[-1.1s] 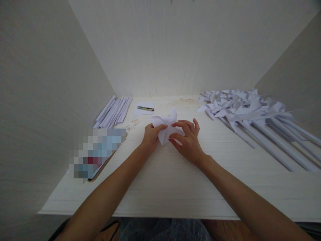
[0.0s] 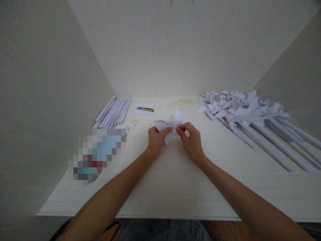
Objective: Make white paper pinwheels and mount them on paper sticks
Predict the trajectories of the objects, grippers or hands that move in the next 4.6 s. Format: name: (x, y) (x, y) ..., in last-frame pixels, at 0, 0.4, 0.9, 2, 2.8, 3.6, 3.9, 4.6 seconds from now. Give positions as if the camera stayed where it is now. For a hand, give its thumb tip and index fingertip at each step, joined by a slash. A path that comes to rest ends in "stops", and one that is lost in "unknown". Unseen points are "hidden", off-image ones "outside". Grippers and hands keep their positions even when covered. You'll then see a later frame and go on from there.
white paper pinwheel: (171, 126) (171, 126) (171, 127) (171, 128) (174, 124) (174, 131) (175, 136) (169, 127)
left hand: (173, 127)/(170, 126) (173, 128)/(172, 127) (175, 130)/(172, 128) (175, 130)/(172, 128) (176, 128)/(173, 126) (172, 127)/(171, 124) (175, 135)/(170, 131) (168, 126)/(165, 125)
right hand: (178, 129)/(177, 132) (178, 129)/(179, 128) (178, 129)/(180, 130) (177, 130)/(180, 132) (177, 129)/(185, 126) (177, 131)/(184, 119) (176, 136)/(181, 120) (179, 129)/(183, 118)

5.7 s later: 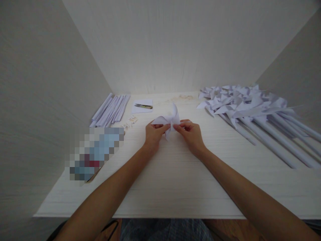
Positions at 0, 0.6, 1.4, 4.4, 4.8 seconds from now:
right hand: (174, 125)/(175, 129) (174, 125)/(176, 130) (174, 125)/(177, 130) (152, 96)/(145, 97) (146, 107)/(147, 104)

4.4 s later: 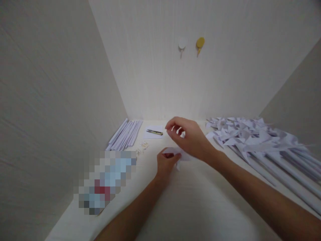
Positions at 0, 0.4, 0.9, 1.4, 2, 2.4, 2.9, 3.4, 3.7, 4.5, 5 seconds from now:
white paper pinwheel: (178, 154) (179, 153) (173, 152) (180, 149) (172, 150) (175, 149) (175, 147) (176, 149) (177, 148) stops
small wooden toothpick: hidden hidden hidden hidden (155, 134) (185, 153) (182, 155) stops
left hand: (182, 154)/(179, 152) (181, 155)/(178, 152) (184, 154)/(179, 152) (180, 155)/(176, 153) (177, 150)/(172, 150) (176, 152)/(173, 149) (176, 151)/(172, 149) (177, 152)/(173, 149) (178, 153)/(173, 150) (177, 153)/(175, 149) (178, 154)/(176, 149)
right hand: (170, 132)/(164, 133) (157, 134)/(158, 131) (155, 135)/(156, 131) (147, 147)/(144, 148) (157, 133)/(153, 134) (186, 151)/(186, 153) (184, 154)/(183, 153) (184, 153)/(183, 157) stops

